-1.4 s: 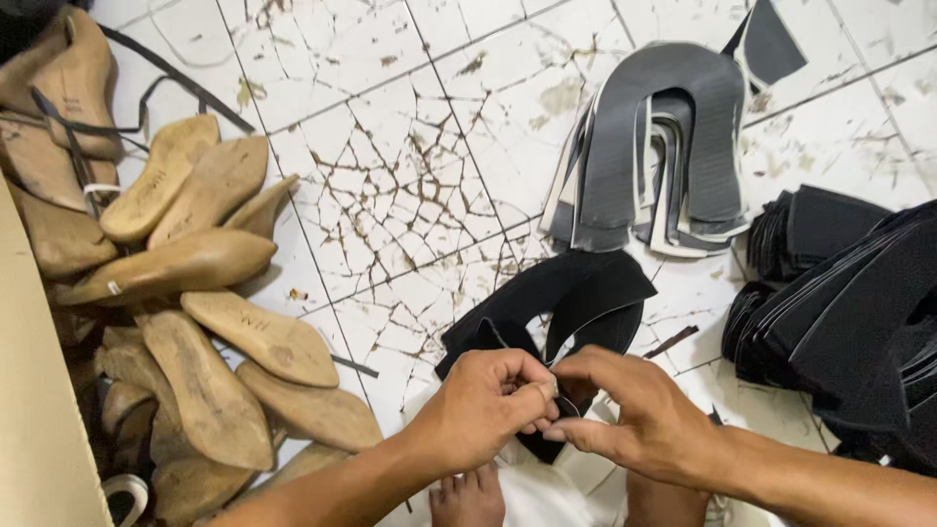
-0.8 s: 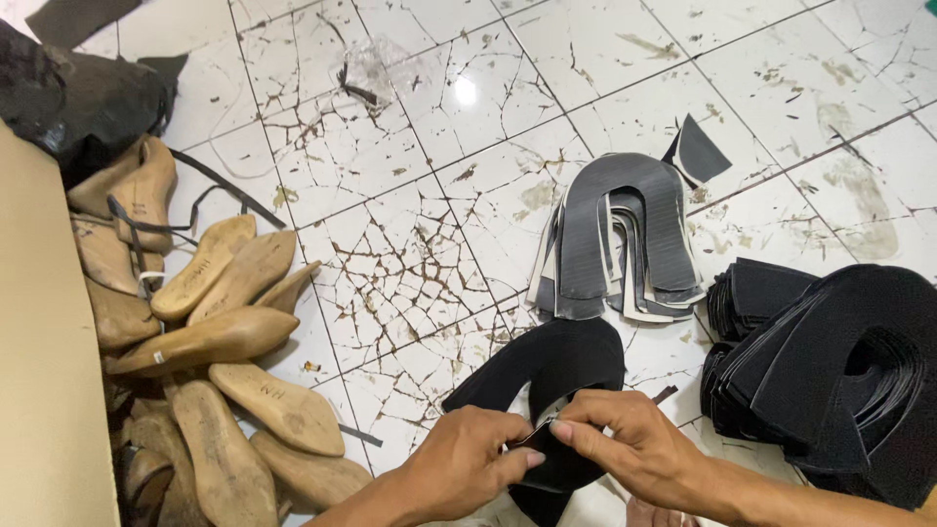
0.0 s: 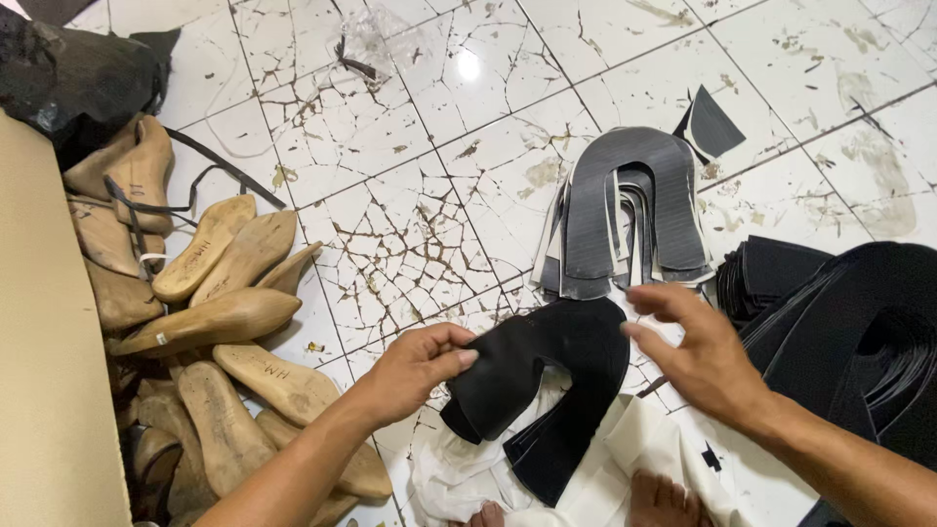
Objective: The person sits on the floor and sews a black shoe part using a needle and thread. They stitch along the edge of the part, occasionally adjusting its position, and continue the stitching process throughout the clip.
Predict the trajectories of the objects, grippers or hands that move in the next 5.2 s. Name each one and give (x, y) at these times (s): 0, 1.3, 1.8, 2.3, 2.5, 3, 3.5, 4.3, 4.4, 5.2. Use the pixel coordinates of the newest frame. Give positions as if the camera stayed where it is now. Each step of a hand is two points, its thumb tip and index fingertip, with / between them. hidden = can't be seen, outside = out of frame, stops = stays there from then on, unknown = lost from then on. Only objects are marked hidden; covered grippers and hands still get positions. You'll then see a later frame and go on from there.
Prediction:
black U-shaped shoe upper: (534, 348) (546, 337) (622, 358) outside (902, 318) outside (896, 313) (892, 317) (890, 315) (911, 325)
left hand: (471, 359)/(479, 357) (506, 345)/(518, 354) (599, 390)/(611, 392) (592, 383)/(591, 396) (608, 396)/(604, 403) (700, 399)/(685, 393) (758, 372)/(740, 343) (798, 357)/(780, 341) (788, 354)/(771, 339) (799, 346)/(790, 339)
right hand: (627, 332)/(626, 298) (598, 355)/(597, 308) (641, 381)/(628, 377) outside (907, 312)/outside (824, 362)/(912, 300) (842, 355)/(887, 335) (851, 369)/(857, 365) (859, 365)/(865, 359) (826, 360)/(838, 367)

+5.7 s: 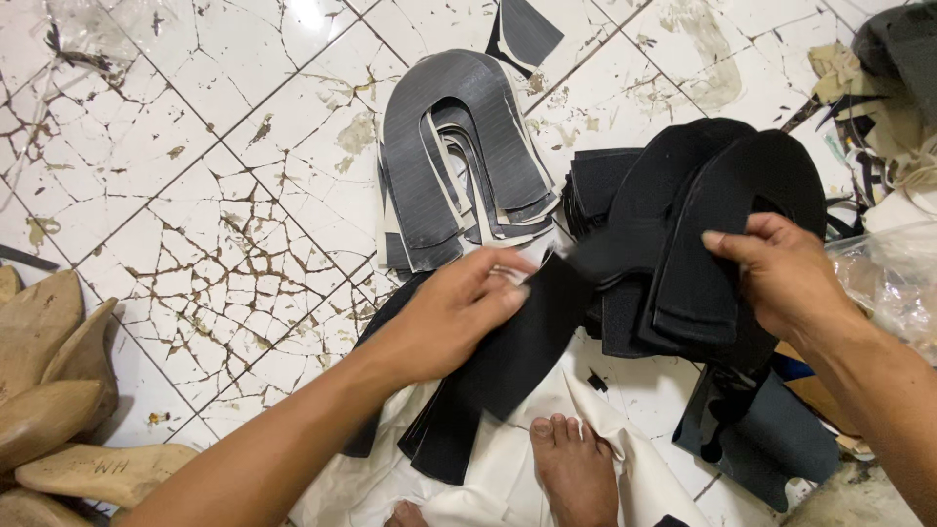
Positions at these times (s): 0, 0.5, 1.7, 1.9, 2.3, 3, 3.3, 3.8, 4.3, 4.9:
black U-shaped shoe upper: (549, 307) (329, 389) (372, 317) (359, 323) (369, 320) (377, 331) (386, 329) (393, 332) (391, 333) (390, 325)
stack of black shoe uppers: (695, 249) (690, 247) (676, 242) stops
left hand: (517, 298)/(529, 276) (277, 416)/(330, 371) (403, 422)/(414, 402) (399, 431)/(408, 411) (399, 433)/(408, 413) (399, 424)/(401, 411) (400, 421)/(401, 411) (398, 426)/(394, 419) (396, 430)/(394, 424) (394, 413)/(390, 404)
right hand: (715, 237)/(724, 226) (707, 249)/(753, 244) (449, 416)/(437, 424) (442, 420)/(432, 430) (440, 422)/(431, 429) (440, 417)/(442, 423) (439, 414)/(442, 422) (438, 414)/(443, 415) (437, 419)/(439, 426) (436, 401)/(441, 408)

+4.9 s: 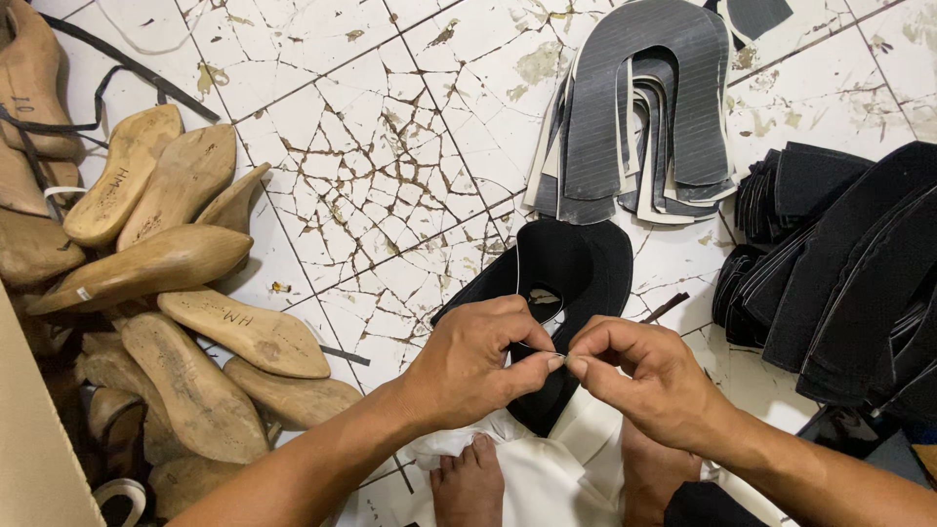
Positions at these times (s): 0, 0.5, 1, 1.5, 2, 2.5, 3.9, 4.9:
black U-shaped shoe upper: (552, 278) (551, 274) (551, 271) (549, 269) (549, 270) (547, 267) (530, 266) (530, 267)

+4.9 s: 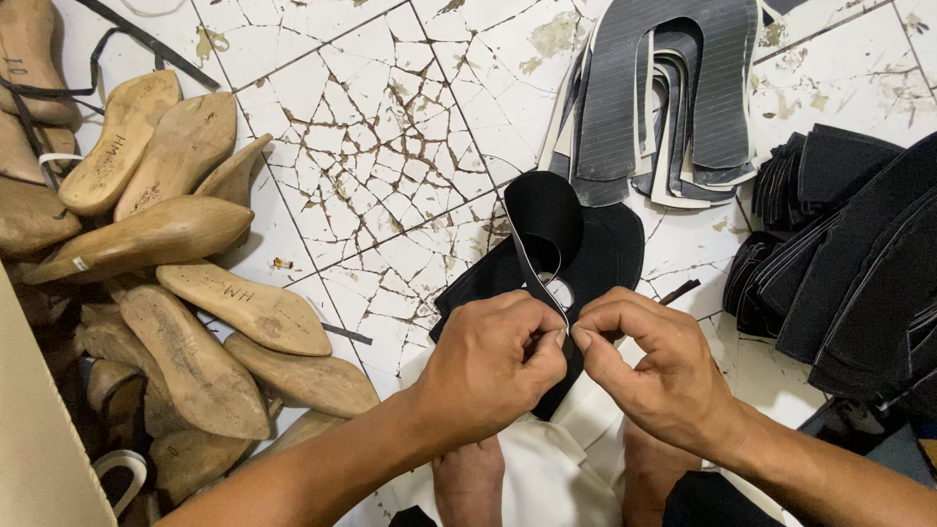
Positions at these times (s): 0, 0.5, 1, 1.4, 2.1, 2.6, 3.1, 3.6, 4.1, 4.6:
black U-shaped shoe upper: (540, 246) (538, 248) (527, 256) (527, 254) (528, 270) (554, 292) (584, 296) (585, 302) stops
left hand: (559, 340)/(551, 337) (555, 347)/(548, 345) (561, 355)/(555, 353) (560, 355)/(551, 354) (546, 337)/(548, 318) (526, 316)/(512, 238) (544, 336)/(554, 324) (548, 355)/(551, 344) (548, 354)/(553, 347) (550, 359)/(552, 353)
right hand: (584, 343)/(579, 341) (579, 353)/(578, 349) (584, 351)/(586, 351) (582, 352)/(583, 346) (613, 327)/(606, 335) (594, 330)/(591, 334) (582, 359)/(566, 356) (580, 361)/(565, 368) (585, 363)/(569, 370) (588, 365)/(569, 374)

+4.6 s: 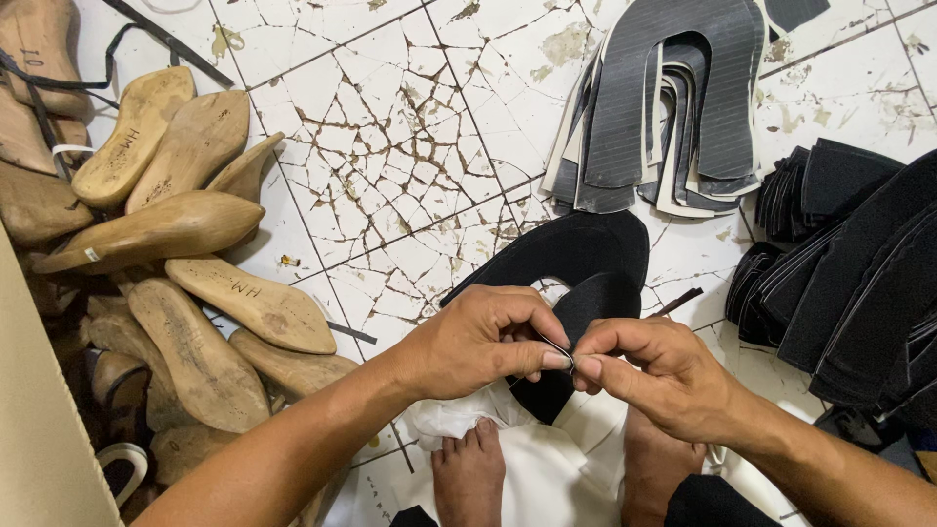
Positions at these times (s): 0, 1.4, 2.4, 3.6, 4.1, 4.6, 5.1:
black U-shaped shoe upper: (590, 307) (580, 311) (578, 312) (576, 310) (563, 303) stops
left hand: (558, 360)/(559, 354) (558, 354)/(553, 347) (560, 362)/(553, 353) (561, 351)/(558, 327) (569, 344)/(566, 335) (573, 342)/(567, 335) (569, 346)/(565, 343)
right hand: (594, 367)/(575, 376) (589, 356)/(576, 363) (592, 361)/(583, 372) (591, 359)/(590, 363) (595, 345)/(592, 345) (592, 338)/(591, 336) (588, 347)/(588, 345)

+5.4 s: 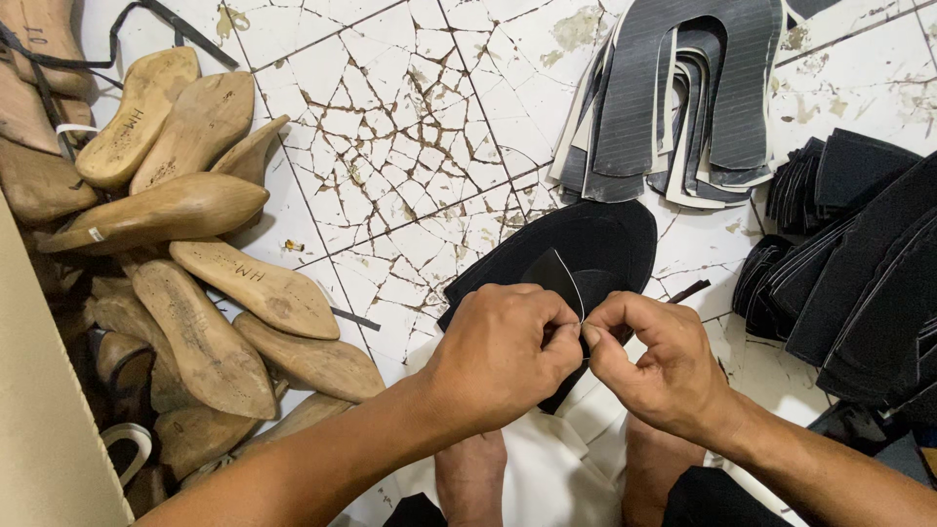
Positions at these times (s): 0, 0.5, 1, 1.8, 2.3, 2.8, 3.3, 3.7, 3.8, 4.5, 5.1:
left hand: (576, 335)/(564, 335) (571, 341)/(561, 339) (570, 341)/(557, 339) (568, 333)/(558, 332) (568, 335)/(559, 333) (568, 338)/(561, 338) (568, 341)/(561, 338) (561, 337)/(560, 334) (560, 339)/(559, 335) (561, 339)/(558, 336) (537, 302)/(518, 302)
right hand: (592, 338)/(590, 336) (590, 344)/(592, 345) (587, 343)/(587, 345) (587, 339)/(579, 331) (587, 344)/(586, 338) (587, 343)/(585, 337) (592, 342)/(587, 340) (589, 342)/(582, 340) (588, 343)/(582, 340) (591, 340)/(583, 340) (640, 287)/(637, 248)

